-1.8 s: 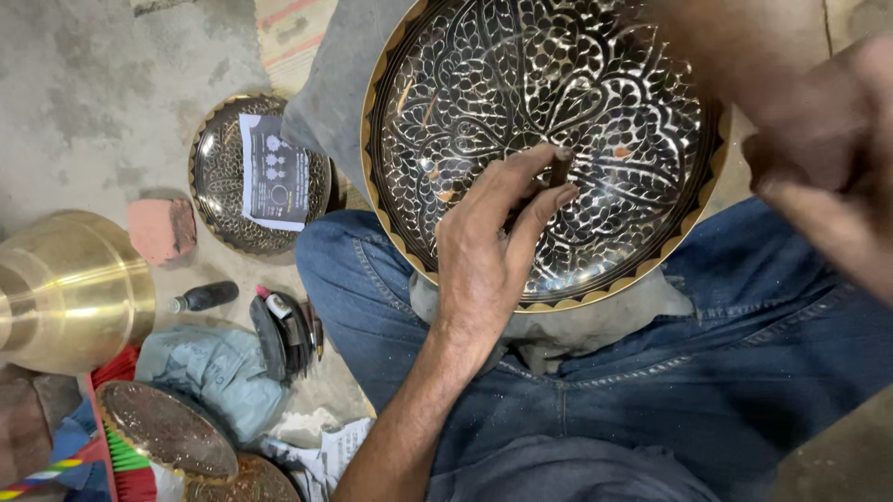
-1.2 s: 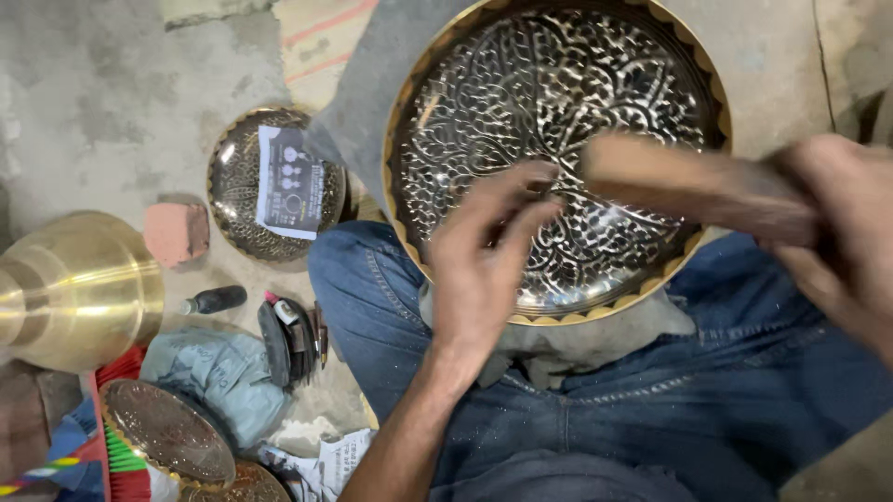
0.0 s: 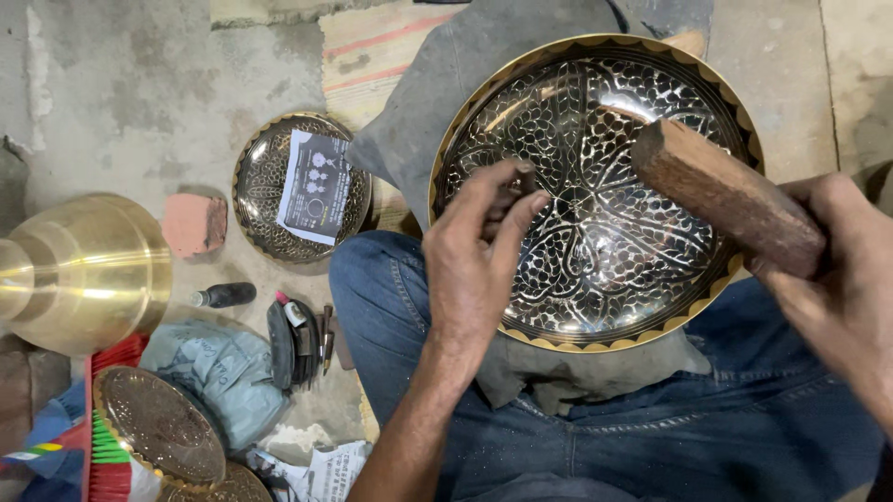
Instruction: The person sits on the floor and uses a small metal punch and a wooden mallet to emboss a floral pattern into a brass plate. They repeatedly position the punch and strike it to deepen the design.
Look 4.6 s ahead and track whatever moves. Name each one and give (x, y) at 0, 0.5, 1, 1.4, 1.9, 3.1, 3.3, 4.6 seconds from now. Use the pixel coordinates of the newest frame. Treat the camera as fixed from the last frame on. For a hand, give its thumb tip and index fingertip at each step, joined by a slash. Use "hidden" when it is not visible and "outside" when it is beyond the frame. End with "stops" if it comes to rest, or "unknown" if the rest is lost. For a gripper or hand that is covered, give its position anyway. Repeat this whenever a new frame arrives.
black engraved brass plate: (596, 192) (601, 191) (596, 191) (596, 191) (596, 191) (578, 144) (575, 136) (554, 127)
wooden stick mallet: (728, 195) (687, 184) (643, 169) (663, 179) (664, 155) (684, 265) (691, 248) (688, 227)
small metal punch: (523, 181) (539, 196) (540, 195) (539, 196) (539, 193) (500, 220) (484, 193) (478, 182)
left hand: (539, 204)/(525, 166) (544, 216)/(533, 185) (542, 215)/(531, 179) (540, 216)/(532, 180) (540, 212)/(531, 176) (525, 201)/(506, 184) (508, 181)/(485, 160) (492, 175)/(472, 154)
right hand: (759, 256)/(773, 210) (739, 239)/(738, 187) (727, 220)/(720, 160) (738, 213)/(727, 172) (714, 220)/(720, 168) (669, 208)/(697, 216) (675, 192)/(713, 199) (742, 121)/(667, 145)

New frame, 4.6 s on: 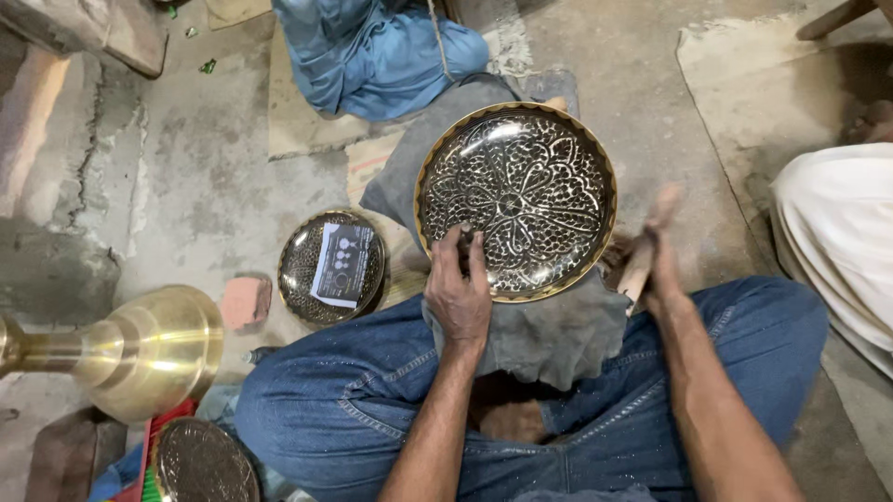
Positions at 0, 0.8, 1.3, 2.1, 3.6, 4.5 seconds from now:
wooden stick mallet: (638, 268) (774, 345) (723, 357) (595, 242) (576, 199) (564, 197)
small metal punch: (465, 245) (476, 237) (471, 252) (469, 233) (503, 242) (502, 238)
left hand: (475, 240)/(458, 226) (485, 229)/(467, 214) (489, 246)/(473, 232) (486, 236)/(471, 220) (507, 257)/(494, 231) (506, 254)/(493, 230)
right hand: (654, 185)/(608, 208) (774, 303)/(741, 332) (700, 327)/(712, 356) (625, 279)/(623, 221) (616, 225)/(618, 196) (603, 223)/(615, 197)

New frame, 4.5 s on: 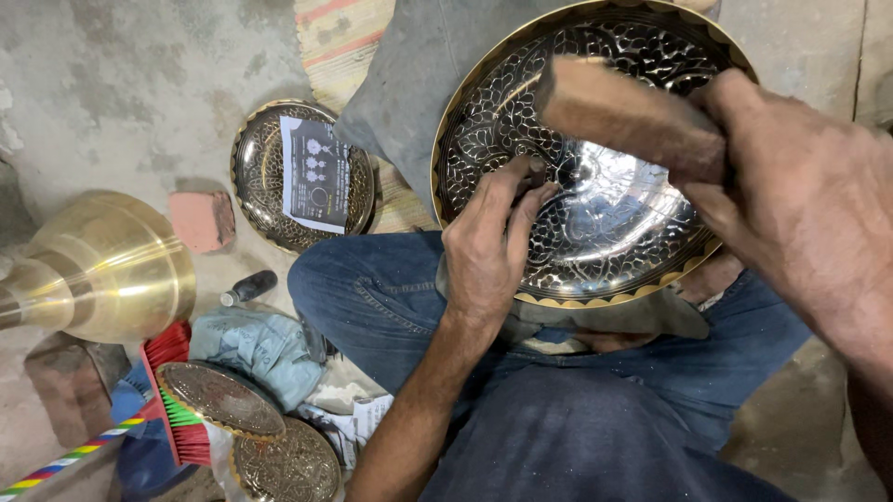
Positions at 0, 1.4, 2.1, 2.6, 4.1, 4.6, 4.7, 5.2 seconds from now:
wooden stick mallet: (635, 120) (633, 130) (674, 92) (673, 116) (694, 107) (607, 129) (641, 107) (641, 111)
small metal punch: (536, 173) (542, 146) (537, 133) (515, 142) (525, 146) (517, 155) (527, 145) (529, 148)
left hand: (539, 193)/(525, 162) (539, 167)/(528, 129) (536, 159)/(522, 122) (521, 164)/(512, 126) (529, 168)/(517, 132) (523, 172)/(512, 132) (530, 171)/(516, 132) (529, 173)/(518, 135)
right hand: (682, 171)/(712, 134) (710, 167)/(722, 112) (700, 138)/(683, 69) (699, 143)/(708, 131) (684, 149)/(706, 111) (685, 168)/(700, 113) (692, 172)/(701, 102) (695, 166)/(709, 123)

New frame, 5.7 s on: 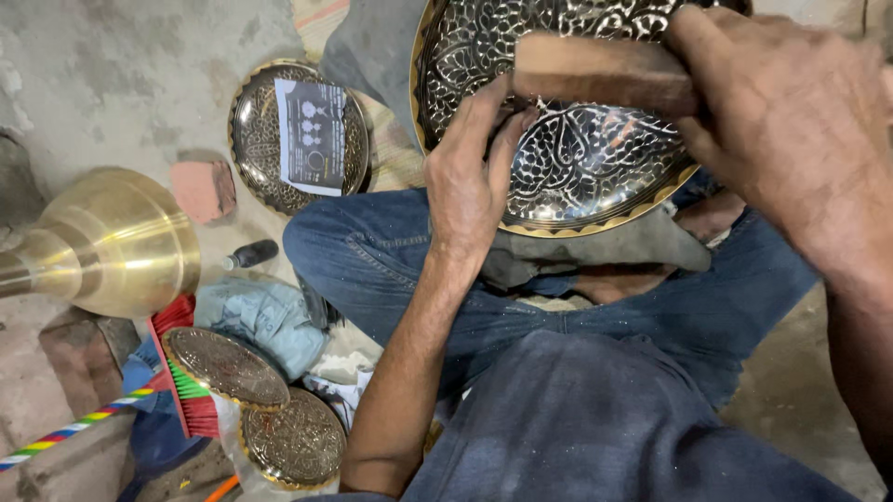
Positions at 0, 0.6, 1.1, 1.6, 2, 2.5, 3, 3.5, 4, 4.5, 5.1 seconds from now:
wooden stick mallet: (607, 74) (613, 58) (633, 26) (632, 16) (617, 55) (617, 57) (739, 15) (658, 20) (649, 37) (622, 66) (625, 64)
small metal punch: (515, 100) (522, 87) (528, 77) (529, 75) (521, 86) (523, 85) (525, 80) (527, 81) (529, 78) (528, 90) (529, 89)
left hand: (523, 118)/(503, 76) (528, 106)/(515, 64) (532, 104)/(519, 63) (530, 106)/(517, 65) (529, 103)/(516, 62) (527, 107)/(513, 68) stops
right hand: (678, 104)/(696, 50) (696, 112)/(683, 8) (696, 77)/(711, 9) (681, 86)/(694, 5) (702, 84)/(709, 24) (689, 91)/(704, 29) (688, 64)/(715, 31) (684, 88)/(712, 27) (694, 102)/(716, 55) (699, 119)/(725, 65) (682, 129)/(710, 64)

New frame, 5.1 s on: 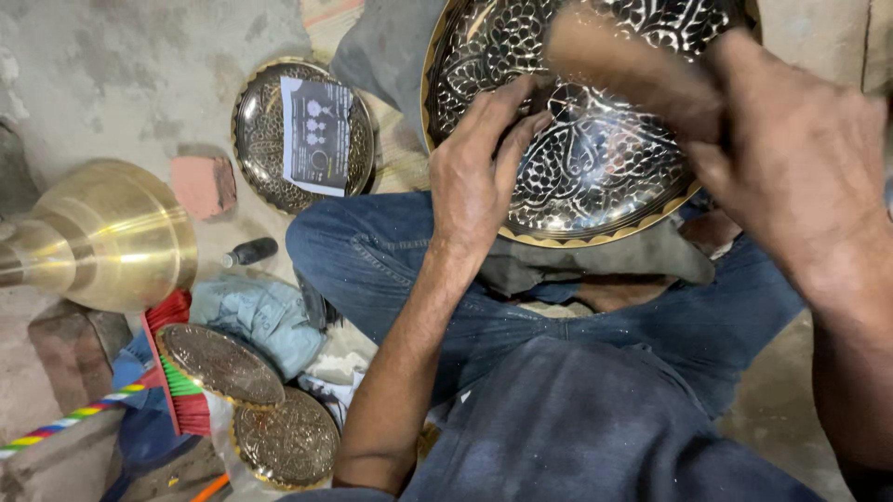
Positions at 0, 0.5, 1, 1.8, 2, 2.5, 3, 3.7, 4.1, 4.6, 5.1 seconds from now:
black engraved brass plate: (590, 91) (590, 91) (590, 91) (590, 91) (590, 91) (590, 91) (590, 91) (582, 92) (615, 80) (608, 86) (620, 84)
wooden stick mallet: (638, 75) (622, 97) (631, 88) (675, 45) (624, 77) (632, 67) (618, 113) (766, 88) (827, 50) (795, 59) (655, 105)
small metal punch: (540, 96) (536, 104) (535, 108) (523, 119) (525, 117) (525, 117) (514, 132) (494, 146) (539, 147) (544, 136) (553, 137)
left hand: (540, 120)/(528, 77) (540, 124)/(528, 82) (534, 132)/(524, 90) (528, 140)/(513, 106) (527, 141)/(512, 104) (528, 140)/(513, 103) (527, 143)/(510, 103) (505, 152)/(490, 127) (561, 155)/(543, 127) stops
right hand: (692, 142)/(723, 79) (690, 152)/(722, 102) (693, 149)/(725, 102) (682, 122)/(716, 17) (689, 133)/(711, 67) (688, 139)/(714, 87) (686, 145)/(710, 101) (726, 166)/(779, 151) (774, 126)/(810, 103) (770, 113)/(815, 75) (732, 151)/(731, 69)

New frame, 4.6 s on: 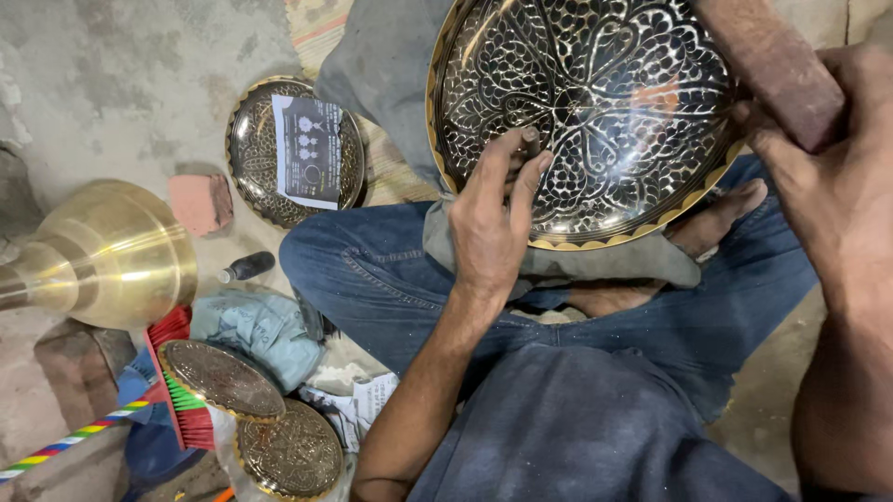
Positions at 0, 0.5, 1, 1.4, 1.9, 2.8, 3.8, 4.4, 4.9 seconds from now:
wooden stick mallet: (770, 63) (635, 112) (641, 92) (634, 94) (621, 128) (621, 138) (634, 110) (619, 142) (632, 101)
small metal punch: (529, 145) (538, 146) (535, 145) (539, 145) (533, 155) (529, 162) (536, 153) (528, 166) (540, 156)
right hand: (750, 116)/(791, 78) (713, 155)/(706, 76) (722, 148)/(731, 89) (693, 153)/(714, 105) (692, 157)/(710, 105) (692, 171)/(714, 111) (688, 165)/(712, 116) (684, 168)/(709, 134) (683, 184)/(707, 139)

